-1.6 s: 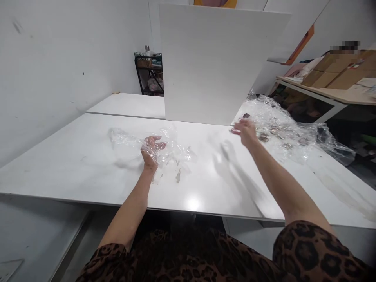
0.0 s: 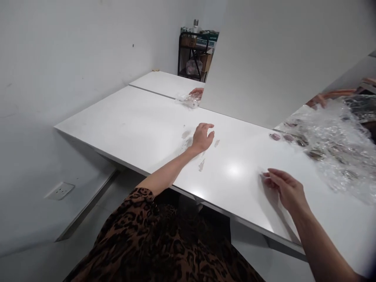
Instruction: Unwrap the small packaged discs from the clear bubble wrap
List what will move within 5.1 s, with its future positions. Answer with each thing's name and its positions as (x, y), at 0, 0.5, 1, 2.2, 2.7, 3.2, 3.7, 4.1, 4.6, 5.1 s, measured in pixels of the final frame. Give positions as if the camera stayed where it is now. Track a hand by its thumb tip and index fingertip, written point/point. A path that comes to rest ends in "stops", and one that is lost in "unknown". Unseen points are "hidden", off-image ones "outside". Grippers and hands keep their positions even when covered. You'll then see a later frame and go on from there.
clear plastic wrap sheet: (187, 100) (187, 101) (222, 142) (333, 109) (247, 173) (215, 158) (248, 154) (259, 108) (197, 126) (190, 133)
small pink packaged disc: hidden hidden (227, 146) (258, 145) (216, 158) (217, 161) (223, 160) (229, 159) (229, 159) (226, 162)
small tan packaged disc: hidden hidden hidden (246, 147) (209, 153) (206, 157) (213, 165) (219, 172) stops
left hand: (211, 131)/(213, 126) (194, 111)/(196, 104) (218, 150)/(217, 151) (227, 145)/(222, 145) (199, 145)/(200, 144) (203, 128)/(204, 125) (221, 163)/(229, 159) (251, 145)/(235, 115) (184, 118)/(191, 116) (182, 124)/(187, 121)
right hand: (268, 172)/(269, 170) (257, 177)/(256, 174) unknown

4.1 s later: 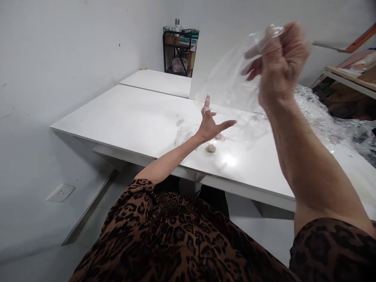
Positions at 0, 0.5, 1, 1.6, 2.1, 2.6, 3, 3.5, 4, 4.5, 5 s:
clear plastic wrap sheet: (232, 82) (189, 112) (183, 120) (182, 120) (181, 122) (188, 123) (227, 115) (278, 106) (286, 101) hidden hidden
small pink packaged disc: (219, 137) (219, 137) (217, 140) (213, 149) hidden hidden hidden hidden hidden hidden hidden
small tan packaged disc: (211, 148) (211, 148) (211, 148) (211, 152) (201, 142) hidden hidden hidden hidden hidden hidden
left hand: (233, 118)/(218, 96) (177, 106)/(182, 104) (176, 112)/(179, 110) (176, 113)/(180, 111) (178, 112)/(181, 112) (186, 111)/(188, 113) unknown
right hand: (266, 28)/(263, 51) (221, 123)/(224, 126) (212, 140)/(220, 140) (208, 146)/(217, 148) (202, 148)/(212, 149) (268, 107)/(274, 107) (240, 114)/(240, 115) (278, 100)/(279, 111) (272, 115)/(276, 116) (230, 151)/(229, 150) (246, 136)/(244, 137)

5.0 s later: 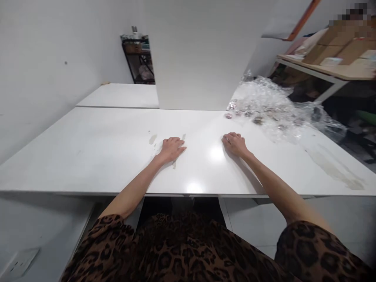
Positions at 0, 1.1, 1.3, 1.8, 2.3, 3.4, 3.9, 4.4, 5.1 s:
clear plastic wrap sheet: hidden (156, 115) (167, 123) (177, 160) (174, 162) (167, 161) (172, 155) (178, 144) (192, 178)
small brown packaged disc: hidden hidden hidden (180, 148) (180, 151) (188, 150) (182, 148) (183, 154) (184, 162)
small pink packaged disc: hidden (158, 119) (171, 123) hidden hidden (185, 132) (175, 134) (177, 137) (190, 148)
left hand: (184, 148)/(185, 146) (160, 120)/(158, 116) (167, 120)/(167, 122) (172, 134)/(177, 134) (175, 140)/(177, 144) (167, 135)/(174, 136) (167, 135)/(170, 135) unknown
right hand: (223, 140)/(223, 140) (214, 134)/(214, 132) (202, 133)/(202, 130) (190, 144)/(197, 145) (197, 152)/(202, 138) (180, 129)/(188, 135) (177, 97)/(182, 111) (188, 74)/(186, 90) (233, 125)/(230, 129)

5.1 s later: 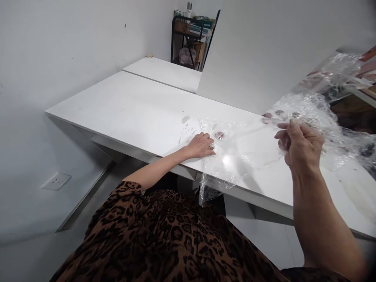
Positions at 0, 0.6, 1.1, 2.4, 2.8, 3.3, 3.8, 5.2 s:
clear plastic wrap sheet: (235, 153) (252, 155) (242, 154) (223, 163) (219, 149) (358, 115) (355, 112) hidden
small brown packaged disc: (210, 146) hidden hidden hidden hidden (229, 130) (232, 134) hidden
small pink packaged disc: (219, 136) (219, 136) (221, 136) (205, 135) (223, 138) (231, 136) (234, 140) hidden
left hand: (215, 152)/(212, 145) (226, 129)/(225, 123) (217, 144)/(223, 134) (217, 124)/(207, 128) (228, 125)/(226, 133) (238, 121)/(231, 126) (244, 130)/(234, 134) (233, 122)/(232, 128)
right hand: (289, 119)/(279, 125) (292, 133)/(282, 137) (296, 117)/(283, 124) (216, 145)/(219, 145) (218, 142)/(220, 136) (361, 117)/(348, 116) (238, 135)/(240, 133) (265, 148)/(266, 149)

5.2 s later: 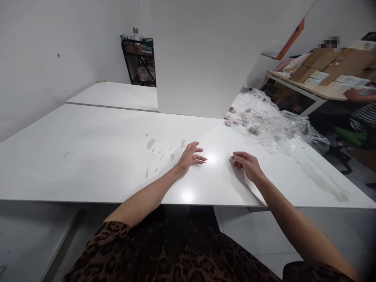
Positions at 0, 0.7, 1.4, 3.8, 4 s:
clear plastic wrap sheet: hidden (153, 113) (160, 125) (195, 183) (200, 165)
small packaged discs: hidden hidden hidden (189, 175) (182, 167)
left hand: (196, 142)/(198, 144) (193, 142)/(192, 142) (165, 130)/(158, 124) (194, 154)/(189, 153) (187, 156)/(184, 152)

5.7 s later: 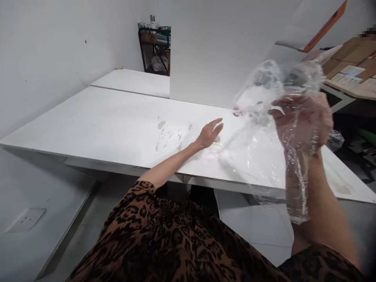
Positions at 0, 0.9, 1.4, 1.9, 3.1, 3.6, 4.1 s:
clear plastic wrap sheet: hidden (169, 120) (172, 126) (172, 127) (192, 141) hidden hidden
small packaged discs: (217, 139) (217, 139) (201, 140) (213, 144) hidden hidden hidden
left hand: (222, 125)/(225, 121) (159, 109)/(166, 106) (159, 110)/(165, 108) (160, 111)/(166, 111) (194, 119)/(196, 127) (177, 107)/(177, 103) unknown

